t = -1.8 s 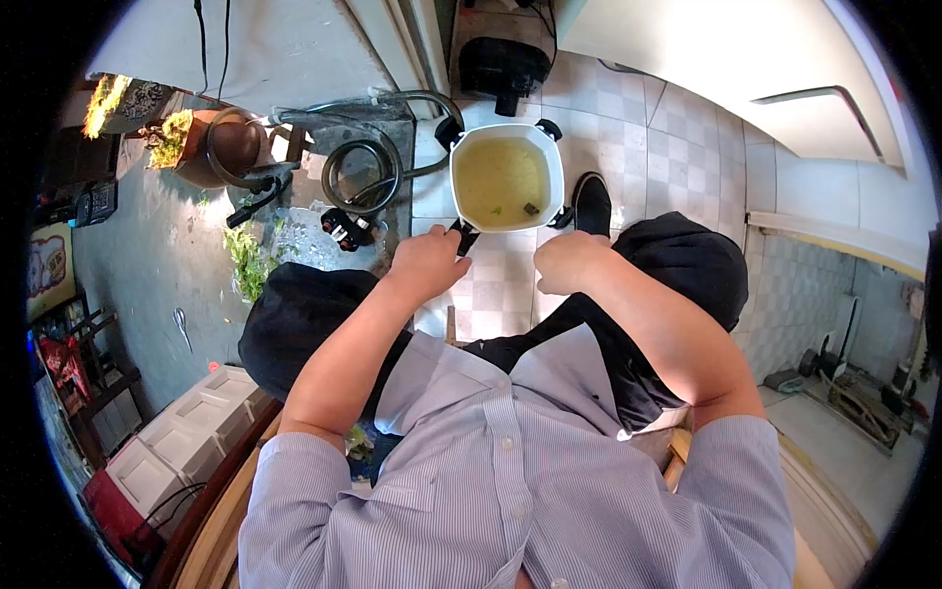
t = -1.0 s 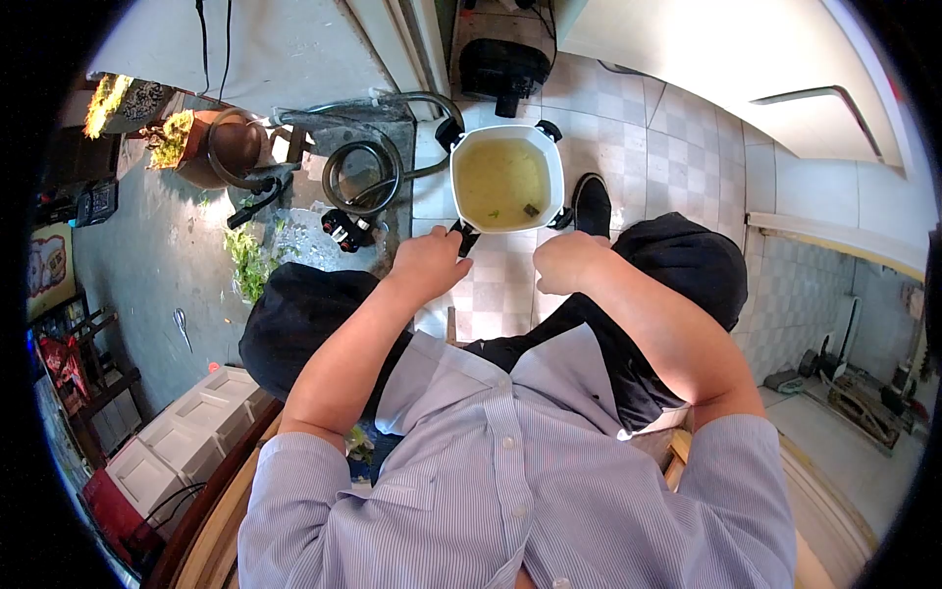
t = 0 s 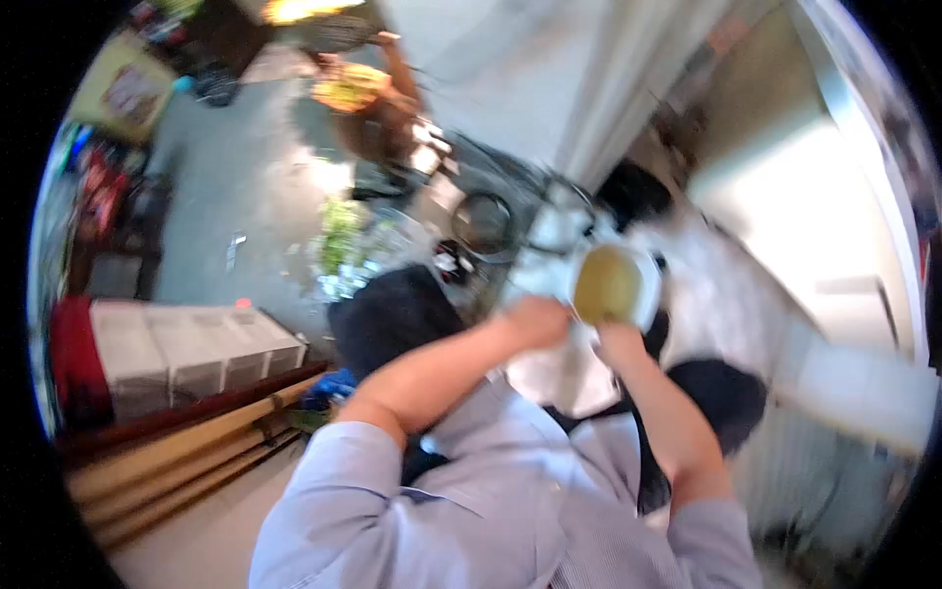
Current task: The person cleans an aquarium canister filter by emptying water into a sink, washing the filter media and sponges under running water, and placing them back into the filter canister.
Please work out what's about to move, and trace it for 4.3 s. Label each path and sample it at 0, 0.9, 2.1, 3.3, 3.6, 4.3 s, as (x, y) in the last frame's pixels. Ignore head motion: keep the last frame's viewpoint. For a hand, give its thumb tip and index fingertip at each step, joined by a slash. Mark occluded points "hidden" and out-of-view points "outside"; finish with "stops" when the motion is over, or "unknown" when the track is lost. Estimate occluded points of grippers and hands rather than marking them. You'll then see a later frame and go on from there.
white filter canister with black latches: (612, 287) (612, 289) (719, 305) hidden hidden hidden
left hand: (558, 325)/(560, 320) (560, 297)/(549, 283) (608, 306)/(639, 321) unknown
right hand: (595, 347)/(600, 330) (598, 327)/(604, 315) (756, 403)/(775, 374) unknown

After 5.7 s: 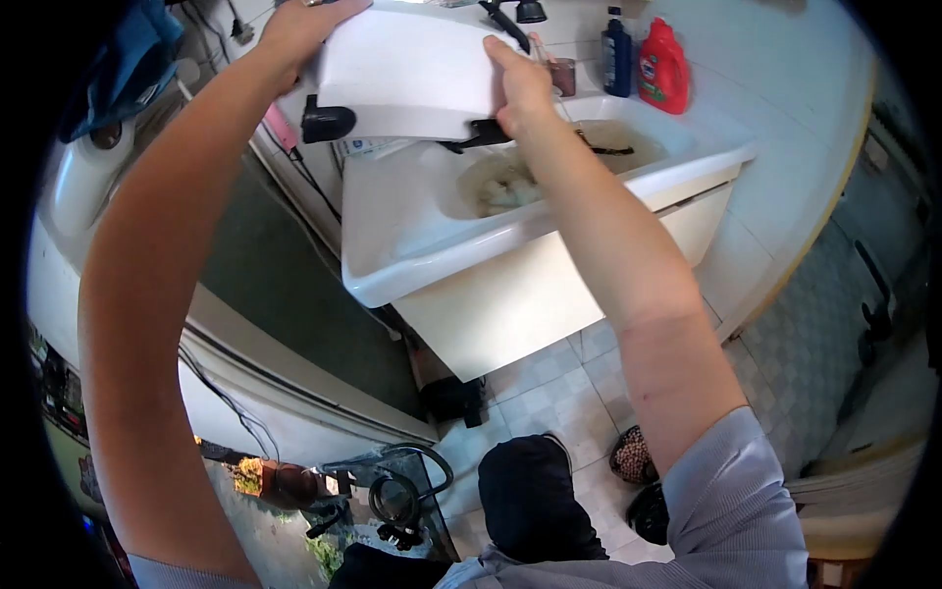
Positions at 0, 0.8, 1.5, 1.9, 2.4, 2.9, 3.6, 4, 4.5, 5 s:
white filter canister with black latches: (412, 74) (423, 71) (336, 463) (440, 510) (468, 507) (469, 506) (461, 510) stops
black basket of black filter media: (648, 515) (648, 515) (648, 515) (648, 515) (648, 515) (648, 515) (648, 515) (648, 515) (663, 512) (701, 518)
left hand: outside/(355, 22) (342, 14)/(322, 46) (303, 542)/(313, 515) (410, 541)/(422, 535) (457, 538)/(456, 532) (457, 534)/(456, 528) (449, 525)/(448, 518) (437, 517)/(443, 518) (432, 541)/(437, 542) (435, 545)/(439, 545)
right hand: (484, 43)/(486, 53) (497, 19)/(496, 30) (240, 539)/(224, 458) (442, 556)/(449, 546) (489, 550)/(489, 547) (493, 546)/(488, 538) (509, 546)/(503, 529) (674, 511)/(673, 513) (654, 533)/(645, 533) (687, 542)/(684, 539)

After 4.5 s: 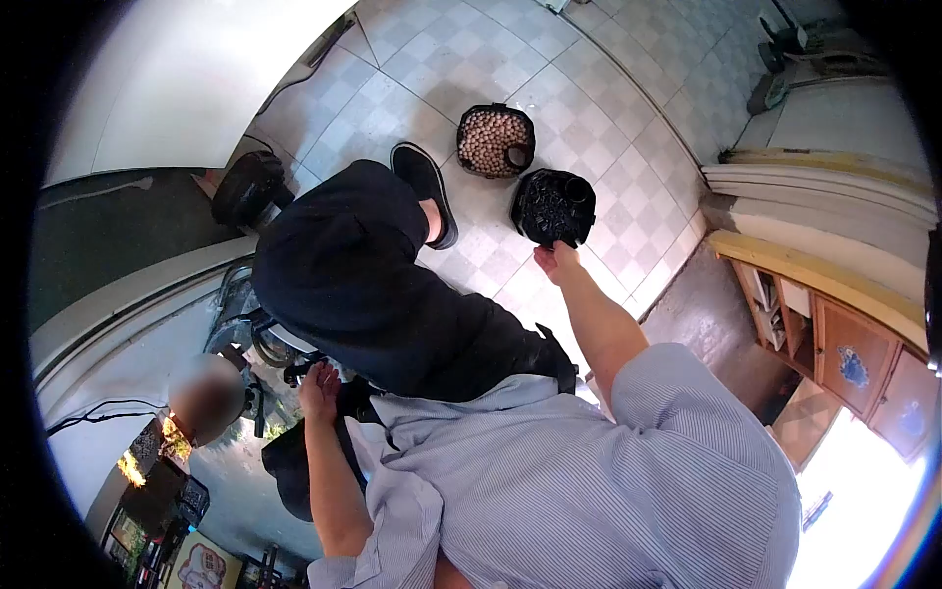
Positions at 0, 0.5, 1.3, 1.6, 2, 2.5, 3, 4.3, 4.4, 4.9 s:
black basket of ceramic balls: (495, 140) (495, 140) (495, 140) (495, 140) (497, 133) (533, 54) (163, 156) (255, 383) (254, 386) (255, 378)
black basket of black filter media: (555, 208) (610, 210) (615, 258) stops
left hand: (311, 365)/(320, 362) (317, 367)/(324, 363) (321, 372)/(329, 369) (331, 370)/(337, 370) (327, 375)/(334, 371) (291, 362)/(301, 353) (236, 395)/(250, 373) (273, 385)/(267, 372) stops
right hand: (555, 237)/(544, 240) (604, 242)/(598, 238) (580, 262)/(569, 265) (497, 174)/(492, 184) (508, 157)/(498, 166) (566, 77)/(562, 89) (235, 64)/(278, 77) (263, 325)/(286, 309) stops

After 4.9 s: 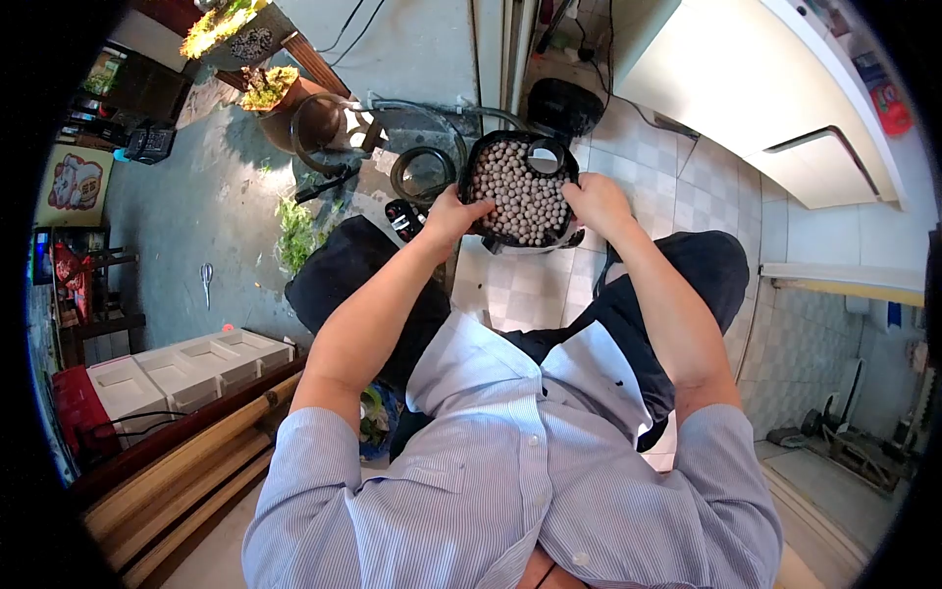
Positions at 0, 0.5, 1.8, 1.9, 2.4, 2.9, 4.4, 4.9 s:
black basket of ceramic balls: (520, 188) (522, 190) (643, 61) (740, 0) hidden (819, 49) hidden hidden
left hand: (494, 201)/(480, 190) (487, 191)/(475, 186) (544, 30)/(592, 61) outside outside outside outside outside
right hand: (566, 187)/(576, 201) (569, 187)/(581, 196) (756, 100)/(722, 76) (855, 72)/(816, 60) unknown

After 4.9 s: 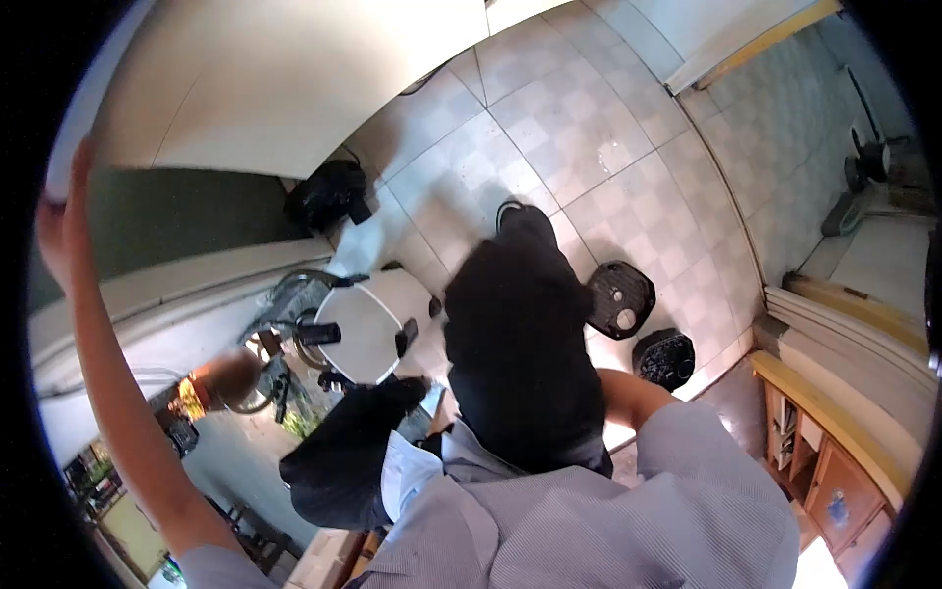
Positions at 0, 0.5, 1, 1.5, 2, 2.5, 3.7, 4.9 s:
right hand: (547, 341)/(549, 350) (556, 300)/(560, 312) (571, 266)/(577, 280) unknown

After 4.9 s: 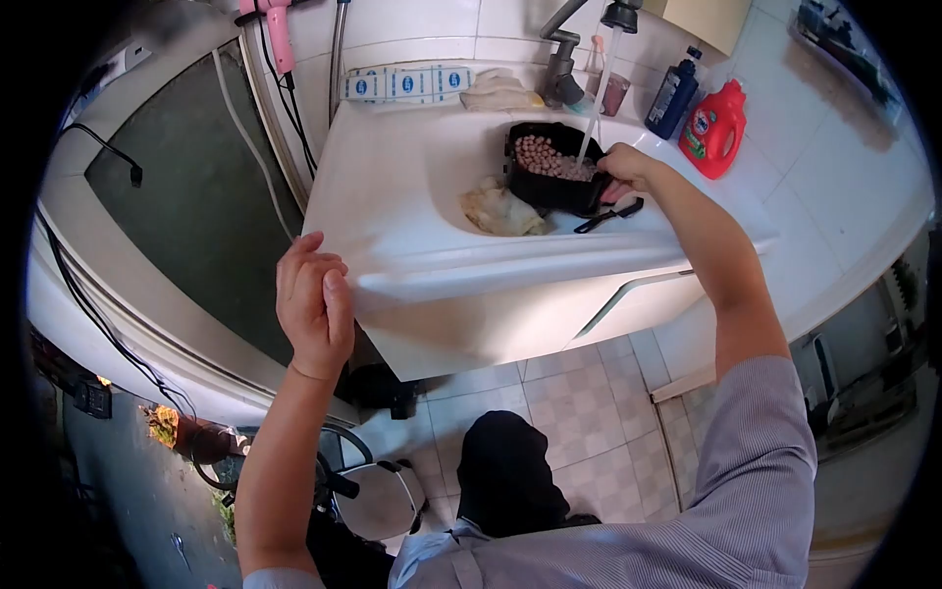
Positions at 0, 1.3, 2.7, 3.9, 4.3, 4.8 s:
black basket of ceramic balls: (556, 168) (599, 189) stops
right hand: (598, 170)/(601, 175) (633, 171)/(637, 167) (656, 159)/(656, 154) (625, 25)/(635, 24) stops

